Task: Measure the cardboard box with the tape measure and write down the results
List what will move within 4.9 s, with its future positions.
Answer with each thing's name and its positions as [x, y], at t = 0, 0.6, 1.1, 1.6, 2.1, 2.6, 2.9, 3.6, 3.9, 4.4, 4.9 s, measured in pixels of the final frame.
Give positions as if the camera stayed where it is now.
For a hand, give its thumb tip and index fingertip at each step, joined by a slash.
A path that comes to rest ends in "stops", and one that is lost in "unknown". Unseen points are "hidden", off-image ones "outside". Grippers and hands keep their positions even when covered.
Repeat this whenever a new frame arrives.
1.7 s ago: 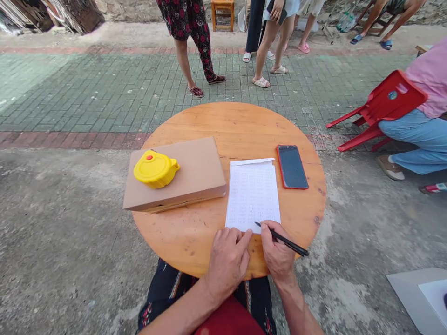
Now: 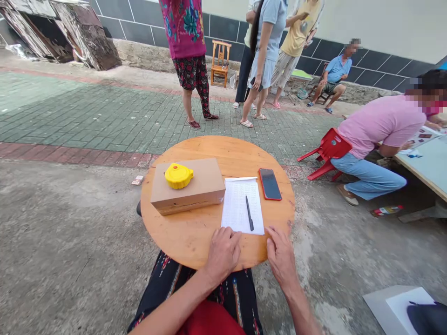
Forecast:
brown cardboard box: [188, 186] [188, 186] [187, 201] [188, 199] [189, 223] [189, 213] [182, 224] stops
yellow tape measure: [178, 176] [178, 176] [178, 176] [177, 188] [243, 209] [244, 218] [248, 260] outside [234, 275] [240, 194] [242, 192]
left hand: [235, 242]/[242, 238] [158, 218]/[146, 204] [145, 223]/[151, 209] [148, 204]/[154, 195] [145, 247]/[145, 226] [147, 241]/[144, 224] [149, 291]/[157, 267] outside/[180, 322] [128, 285]/[131, 283] [128, 195]/[124, 203] [142, 195]/[135, 202]
right hand: [271, 240]/[264, 229] [227, 201]/[233, 188] [219, 211]/[224, 198] [166, 200]/[175, 180] [246, 209]/[240, 198] [251, 222]/[243, 210] [266, 279]/[244, 254] outside/[199, 323] [233, 302]/[229, 264] [232, 195]/[234, 194] [237, 190]/[238, 193]

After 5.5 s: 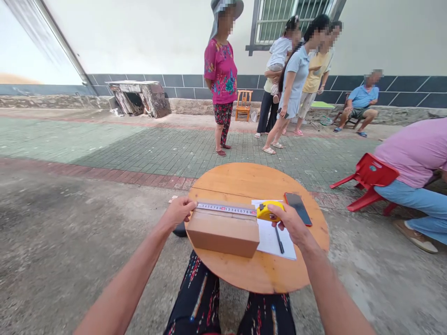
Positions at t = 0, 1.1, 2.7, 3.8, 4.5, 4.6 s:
brown cardboard box: [223, 230] [223, 230] [223, 230] [225, 222] [223, 203] [226, 203]
yellow tape measure: [270, 211] [222, 307] [219, 308] [260, 322] [254, 284] [245, 267]
left hand: [200, 203]/[193, 209] [229, 199]/[223, 204] [231, 203]/[231, 208] [228, 221]/[232, 219] [222, 183]/[226, 182] [214, 187]/[219, 185]
right hand: [268, 205]/[266, 209] [221, 323]/[219, 274] [217, 306]/[218, 276] outside/[257, 285] [261, 286]/[249, 260] [246, 260]/[239, 245]

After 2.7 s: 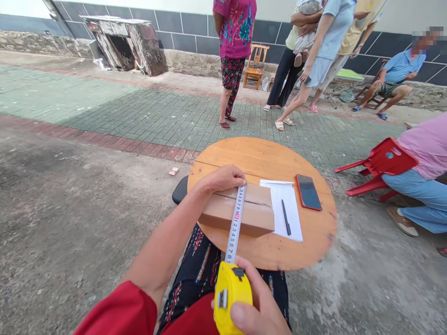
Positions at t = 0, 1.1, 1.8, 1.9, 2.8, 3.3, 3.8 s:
brown cardboard box: [236, 209] [235, 204] [231, 182] stops
yellow tape measure: [233, 298] [274, 311] [268, 272] [258, 254] [244, 221] [244, 220] [255, 270]
left hand: [243, 184]/[242, 189] [241, 205]/[244, 202] [233, 159]/[236, 159] [224, 163]/[229, 162] [225, 212]/[229, 213] [229, 206]/[236, 208] [215, 202]/[218, 202]
right hand: [238, 311]/[228, 260] outside/[269, 271] [282, 282]/[260, 245] [265, 252]/[251, 229] [245, 209]/[237, 210] [243, 209]/[234, 208] [249, 296]/[241, 259]

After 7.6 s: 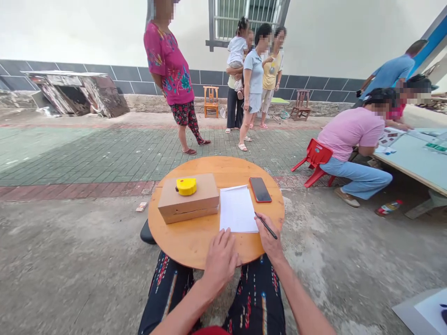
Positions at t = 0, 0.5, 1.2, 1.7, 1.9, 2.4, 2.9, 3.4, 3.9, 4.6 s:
black pen: [266, 226] [268, 228] [258, 226] stops
left hand: [232, 254]/[236, 238] [239, 244]/[246, 235] stops
right hand: [258, 220]/[255, 215] [255, 221]/[253, 222] [247, 222]/[245, 227] stops

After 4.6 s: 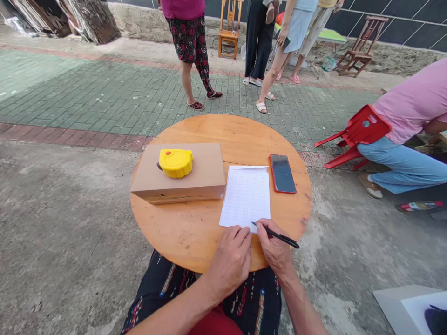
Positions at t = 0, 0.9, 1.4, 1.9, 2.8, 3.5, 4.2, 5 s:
black pen: [276, 234] [275, 234] [281, 235] [278, 234] [282, 235] [279, 235] [286, 235] [281, 234]

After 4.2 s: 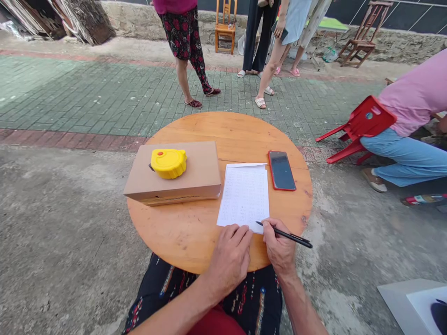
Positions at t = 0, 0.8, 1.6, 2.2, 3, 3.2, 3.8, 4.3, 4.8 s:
brown cardboard box: [174, 172] [174, 172] [174, 172] [174, 172] [174, 172] [174, 172] [168, 184] [156, 189] [157, 193]
yellow tape measure: [168, 163] [168, 163] [168, 163] [168, 163] [168, 163] [168, 163] [168, 163] [171, 169] [231, 172]
black pen: [284, 234] [280, 232] [287, 234] [291, 233] [254, 205] stops
left hand: [244, 247]/[255, 234] [246, 245]/[256, 234] [246, 245]/[255, 234] [247, 246]/[255, 235] [247, 250]/[253, 249] [226, 260]/[237, 253] [128, 196]/[133, 181] [129, 196]/[132, 179] [124, 218]/[124, 196]
right hand: [266, 221]/[261, 224] [263, 221]/[259, 225] [267, 221]/[263, 225] [274, 219]/[272, 214] [272, 228]/[264, 217] [255, 222]/[250, 212] [208, 190]/[214, 178] [150, 181]/[165, 158] [231, 171]/[226, 163]

